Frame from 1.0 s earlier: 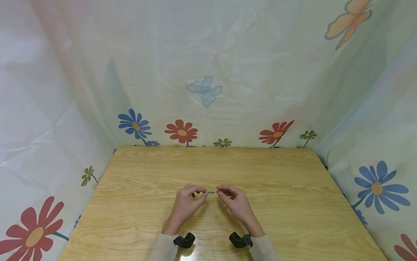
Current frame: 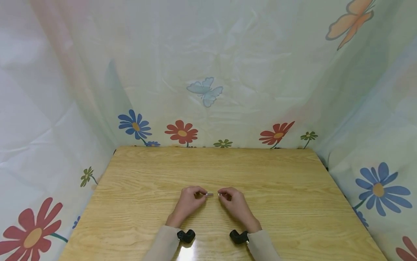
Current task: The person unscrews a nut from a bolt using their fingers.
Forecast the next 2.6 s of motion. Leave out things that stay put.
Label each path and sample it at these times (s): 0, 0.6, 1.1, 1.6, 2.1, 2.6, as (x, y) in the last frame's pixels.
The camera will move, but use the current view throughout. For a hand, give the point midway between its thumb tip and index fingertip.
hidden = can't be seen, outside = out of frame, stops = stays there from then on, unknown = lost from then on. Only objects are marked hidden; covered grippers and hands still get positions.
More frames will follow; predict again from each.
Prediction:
small metal nut: (220, 194) (222, 196) (228, 204) (228, 203) (219, 198) (216, 198)
right hand: (228, 195) (231, 197) (235, 207) (234, 205) (226, 198) (225, 197)

